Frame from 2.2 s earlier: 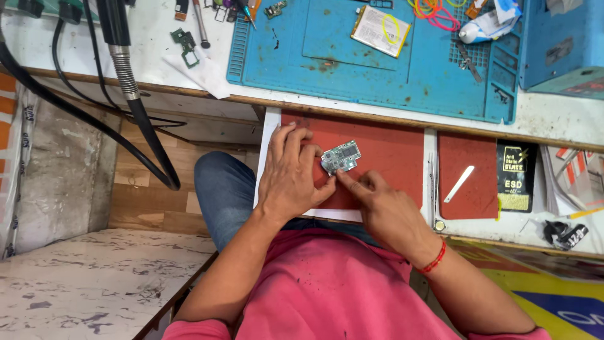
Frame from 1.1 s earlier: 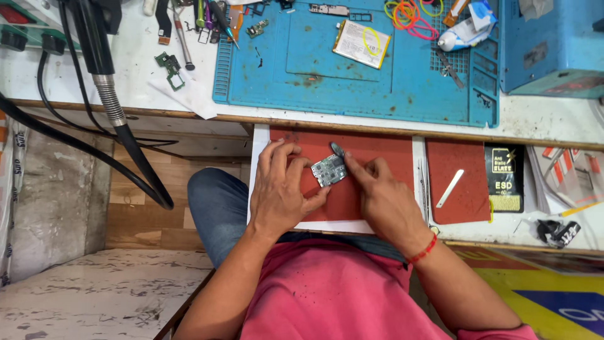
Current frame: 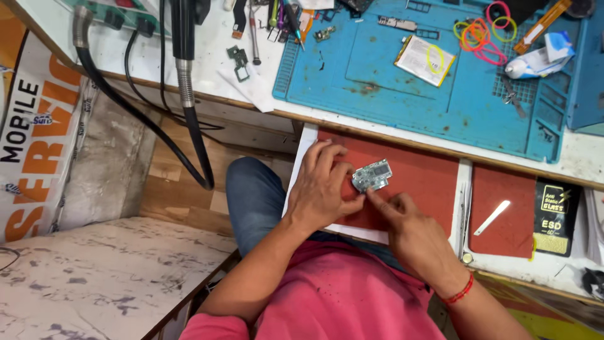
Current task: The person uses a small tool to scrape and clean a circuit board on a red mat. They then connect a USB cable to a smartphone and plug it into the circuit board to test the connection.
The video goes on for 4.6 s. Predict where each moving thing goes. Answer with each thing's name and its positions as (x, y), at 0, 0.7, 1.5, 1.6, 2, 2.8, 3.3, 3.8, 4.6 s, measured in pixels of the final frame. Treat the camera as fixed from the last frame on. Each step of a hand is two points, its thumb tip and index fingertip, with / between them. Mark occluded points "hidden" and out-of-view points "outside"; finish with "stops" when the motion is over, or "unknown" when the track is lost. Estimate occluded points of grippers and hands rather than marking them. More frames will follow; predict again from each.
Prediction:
small cleaning brush: (369, 192) (378, 184) (368, 183) (384, 162) (371, 175) (377, 163) (383, 163) (370, 166) (372, 185)
right hand: (399, 217)/(369, 182) (405, 212)/(378, 180) (394, 209)/(368, 175) (404, 198)/(386, 163) (395, 204)/(371, 171) (397, 197)/(379, 167) (404, 199)/(387, 167) (398, 204)/(377, 169) (399, 216)/(375, 181)

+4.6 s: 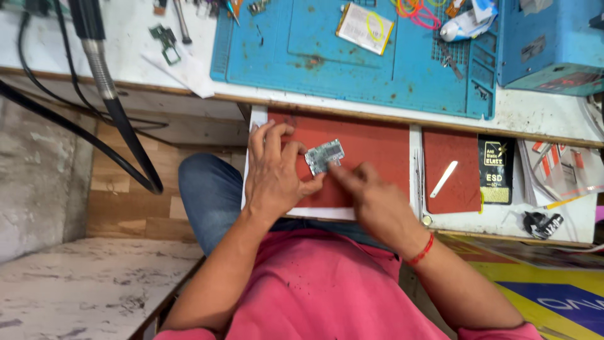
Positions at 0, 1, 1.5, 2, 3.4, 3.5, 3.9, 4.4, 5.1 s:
small cleaning brush: (332, 167) (328, 169) (329, 167) (330, 169) (341, 147) (329, 167) (343, 144) (343, 147) (346, 150)
left hand: (318, 176)/(300, 153) (321, 173)/(304, 150) (319, 172)/(302, 149) (318, 176)/(303, 153) (320, 175)/(305, 153) (320, 174)/(305, 153) (321, 176)/(306, 153) (323, 174)/(307, 148) (321, 173)/(312, 147)
right hand: (363, 194)/(335, 162) (356, 194)/(326, 160) (362, 192)/(332, 163) (356, 189)/(330, 160) (368, 178)/(346, 146) (361, 193)/(328, 162) (368, 178)/(346, 144) (366, 179)/(345, 146) (368, 179)/(347, 151)

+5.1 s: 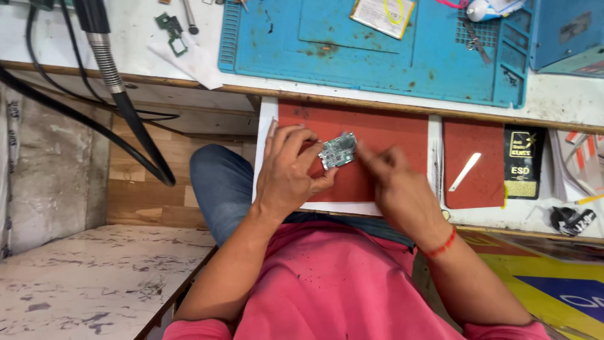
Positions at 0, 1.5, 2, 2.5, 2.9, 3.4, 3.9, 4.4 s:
small cleaning brush: (359, 148) (356, 136) (348, 160) (334, 167) (339, 152) (341, 156) (331, 151) (355, 144)
left hand: (333, 172)/(323, 145) (334, 169)/(316, 149) (333, 172)/(315, 142) (328, 173)/(313, 143) (329, 174)/(313, 148) (330, 174)/(310, 141) (328, 175)/(311, 142) (330, 173)/(316, 146)
right hand: (382, 178)/(361, 149) (382, 173)/(360, 139) (380, 190)/(348, 156) (367, 191)/(338, 164) (369, 179)/(342, 152) (374, 186)/(346, 156) (368, 180)/(334, 152) (379, 177)/(355, 147)

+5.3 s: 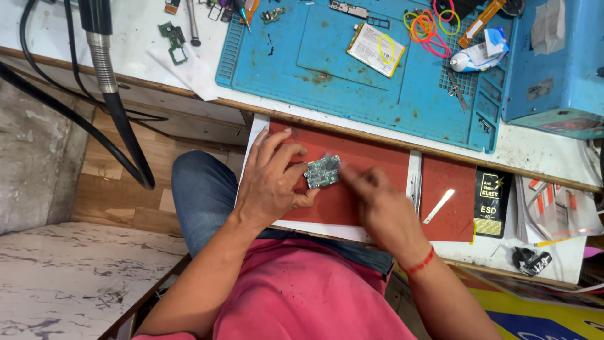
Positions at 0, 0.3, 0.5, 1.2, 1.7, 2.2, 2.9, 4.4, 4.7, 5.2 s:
small green circuit board: (323, 172) (322, 171) (323, 171) (323, 173) (328, 170) (329, 167) (332, 165) (332, 161) (331, 164) (329, 165)
small cleaning brush: (341, 170) (342, 163) (343, 161) (341, 172) (344, 170) (346, 165) (332, 178) (339, 157) (329, 179) (323, 180)
right hand: (368, 198)/(343, 167) (368, 198)/(344, 164) (370, 197)/(347, 164) (364, 201)/(344, 171) (365, 197)/(345, 168) (365, 195)/(347, 167) (360, 208)/(336, 177) (364, 202)/(346, 166) (362, 213)/(338, 180) (352, 209)/(326, 175)

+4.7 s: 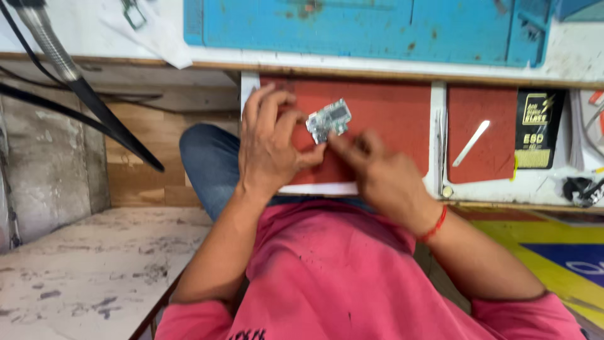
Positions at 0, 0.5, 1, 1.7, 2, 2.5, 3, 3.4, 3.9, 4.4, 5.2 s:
small green circuit board: (328, 121) (327, 123) (330, 120) (322, 126) (327, 130) (328, 140) (326, 141) (324, 140) (324, 141) (324, 137) (326, 134)
small cleaning brush: (331, 138) (324, 140) (327, 135) (338, 134) (329, 144) (329, 155) (332, 151) (339, 140) (334, 151) (327, 147) (329, 149)
left hand: (319, 143)/(302, 121) (315, 145)/(298, 123) (318, 143)/(305, 117) (317, 147)/(298, 115) (317, 153)/(298, 127) (317, 159)/(300, 134) (318, 162)/(298, 137) (319, 161)/(299, 137) (317, 162)/(299, 138) (316, 155)/(297, 125) (315, 156)/(299, 130)
right hand: (372, 169)/(340, 138) (360, 166)/(326, 134) (359, 157)/(325, 126) (367, 154)/(336, 121) (365, 167)/(332, 140) (360, 173)/(329, 147) (360, 173)/(330, 145) (367, 166)/(341, 137) (365, 174)/(333, 141) (358, 172)/(330, 142) (358, 172)/(330, 143)

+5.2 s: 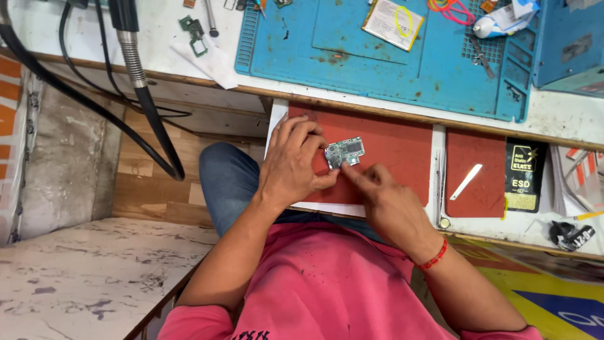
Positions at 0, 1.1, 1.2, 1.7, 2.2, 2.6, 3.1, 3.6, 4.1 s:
small cleaning brush: (344, 167) (362, 141) (344, 166) (348, 168) (346, 169) (353, 162) (342, 167) (353, 171) (357, 161)
right hand: (370, 191)/(346, 162) (379, 173)/(364, 142) (372, 189)/(346, 159) (372, 190)/(349, 162) (374, 192)/(348, 164) (382, 193)/(357, 159) (373, 192)/(344, 162) (376, 195)/(356, 165) (381, 186)/(358, 152)

